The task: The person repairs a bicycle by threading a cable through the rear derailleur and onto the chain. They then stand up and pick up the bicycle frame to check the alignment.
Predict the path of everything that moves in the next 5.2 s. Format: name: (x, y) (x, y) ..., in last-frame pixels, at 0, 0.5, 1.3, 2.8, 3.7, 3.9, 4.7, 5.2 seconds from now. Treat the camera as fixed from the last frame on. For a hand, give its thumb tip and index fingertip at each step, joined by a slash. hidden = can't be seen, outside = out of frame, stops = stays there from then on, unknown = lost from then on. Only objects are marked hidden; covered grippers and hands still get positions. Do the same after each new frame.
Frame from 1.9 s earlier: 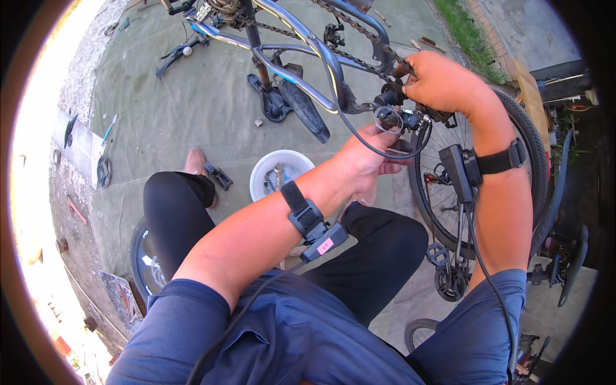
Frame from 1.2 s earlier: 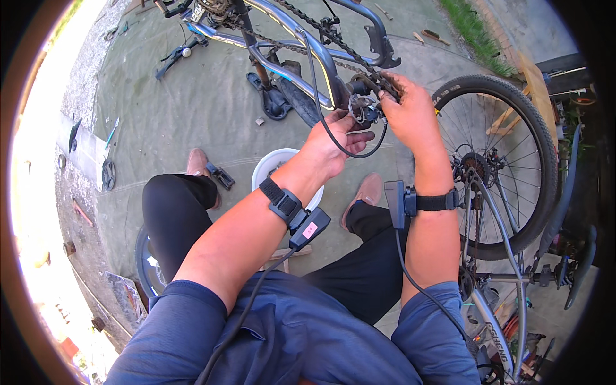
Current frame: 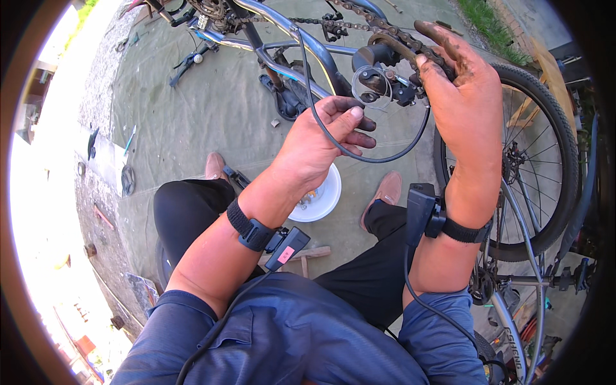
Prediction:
black rear derailleur: (387, 75) (387, 83) (384, 82) (375, 91) (374, 91) (374, 92) (404, 98) (411, 121)
bicycle chain: (375, 21) (375, 27) (376, 28) (368, 29) (370, 30) (371, 30) (397, 5) (382, 21)
left hand: (358, 108)/(361, 110) (363, 106)/(359, 93) (364, 107)/(364, 93) (362, 109)/(360, 91) (361, 109)/(359, 91) (360, 107)/(360, 91) (396, 122)/(398, 102) (415, 151)/(419, 141)
right hand: (424, 59)/(422, 29) (421, 65)/(416, 37) (421, 60)/(416, 29) (445, 85)/(442, 68) (443, 85)/(442, 71) (444, 86)/(443, 72) (461, 57)/(460, 43) (440, 68)/(442, 54)

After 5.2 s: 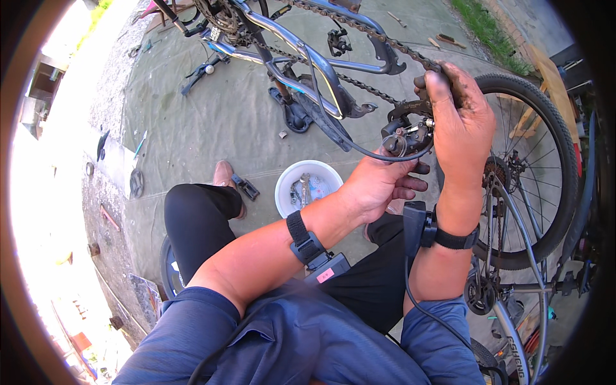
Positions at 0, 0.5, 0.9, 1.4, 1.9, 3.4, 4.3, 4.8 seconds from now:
black rear derailleur: (409, 130) (376, 142) (360, 144) (345, 157) (344, 157) (344, 139) (337, 145) (335, 143)
bicycle chain: (380, 38) (355, 70) (352, 87) (361, 126) (360, 126) (321, 98) (324, 79) (324, 82)
left hand: (414, 159)/(418, 150) (366, 149)/(373, 145) (354, 135)/(360, 146) (346, 154)/(352, 165) (347, 154)/(353, 162) (353, 146)/(343, 139) (348, 155)/(337, 152) (340, 159)/(321, 154)
right hand: (433, 79)/(435, 66) (398, 114)/(397, 104) (378, 126)/(378, 120) (364, 161)/(362, 144) (368, 172)/(363, 148) (363, 148)/(362, 136) (363, 137)/(359, 137) (360, 138)/(362, 148)

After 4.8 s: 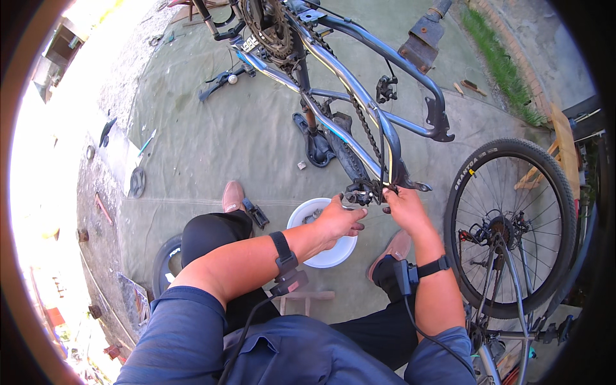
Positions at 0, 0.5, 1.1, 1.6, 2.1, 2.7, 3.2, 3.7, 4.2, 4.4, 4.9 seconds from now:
blue and grey bicycle frame: (298, 58) (298, 58) (298, 58) (298, 58) (298, 58) (298, 58) (298, 58) (298, 58) (275, 74) (274, 67) (259, 16)
black rear derailleur: (364, 193) (354, 182) (346, 184) (347, 176) (347, 176) hidden hidden hidden hidden hidden hidden
bicycle chain: (366, 130) (356, 116) (333, 97) (346, 69) (346, 69) hidden hidden hidden hidden hidden hidden
left hand: (367, 210)/(344, 198) (359, 209)/(338, 197) (342, 211)/(327, 198) (260, 167)/(253, 155) (241, 165)/(238, 166) (120, 153)/(128, 161) (146, 56)/(146, 69) (203, 45)/(204, 44) (221, 38)/(225, 36) (218, 36)/(222, 34) (200, 6)/(198, 9)
right hand: (386, 189)/(384, 197) (374, 180)/(374, 189) (364, 182)/(366, 173) (345, 216)/(351, 203) (245, 175)/(255, 160) (218, 113)/(243, 113) (250, 110)/(269, 113) (299, 128)/(303, 133) (325, 128)/(327, 129) (323, 122)/(325, 121) (300, 88)/(300, 88)

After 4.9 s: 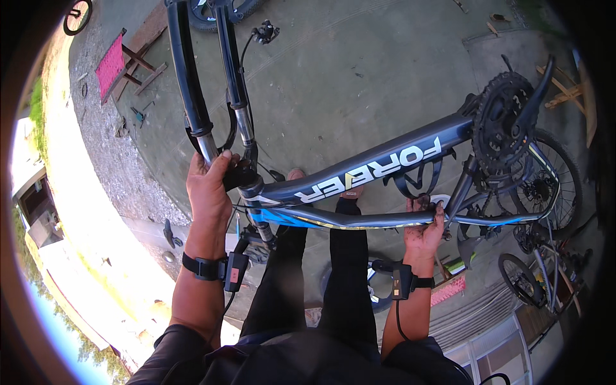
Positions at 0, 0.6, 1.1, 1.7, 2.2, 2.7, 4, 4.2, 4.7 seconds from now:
blue and grey bicycle frame: (385, 168) (371, 174) (363, 188) (362, 194) (422, 215) (433, 196) (407, 189) (408, 186) (393, 182)
left hand: (225, 154)/(217, 149) (231, 165)/(214, 164) (255, 180)/(236, 186) (338, 248)/(323, 218) (325, 239)/(319, 200) (326, 209)/(323, 165) (321, 238)/(314, 201) (321, 238)/(313, 202) unknown
right hand: (439, 206)/(436, 202) (428, 201)/(425, 204) (427, 197)/(424, 201) (428, 171)/(421, 181) (349, 282)/(373, 240) (505, 291)/(505, 268) (581, 252)/(569, 225) stops

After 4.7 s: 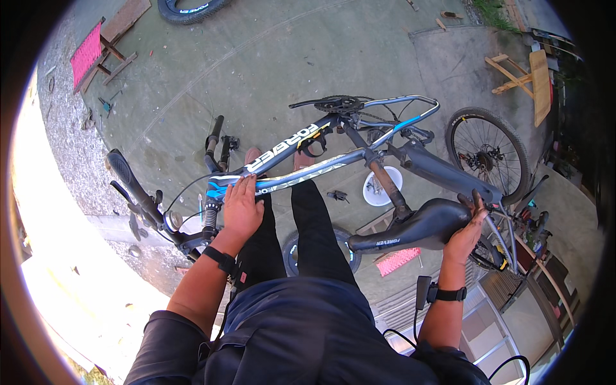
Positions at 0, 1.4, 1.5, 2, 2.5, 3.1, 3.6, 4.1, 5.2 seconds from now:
blue and grey bicycle frame: (313, 160) (298, 161) (297, 162) (310, 167) (313, 161) (316, 159) (316, 158) (316, 157) (323, 151)
right hand: (487, 212)/(475, 190) (486, 201)/(477, 186) (487, 201)/(475, 186) (483, 198)/(471, 185) (477, 203)/(467, 191) (474, 207)/(465, 194) (474, 208)/(464, 194) (476, 209)/(464, 194) (461, 222)/(452, 211)

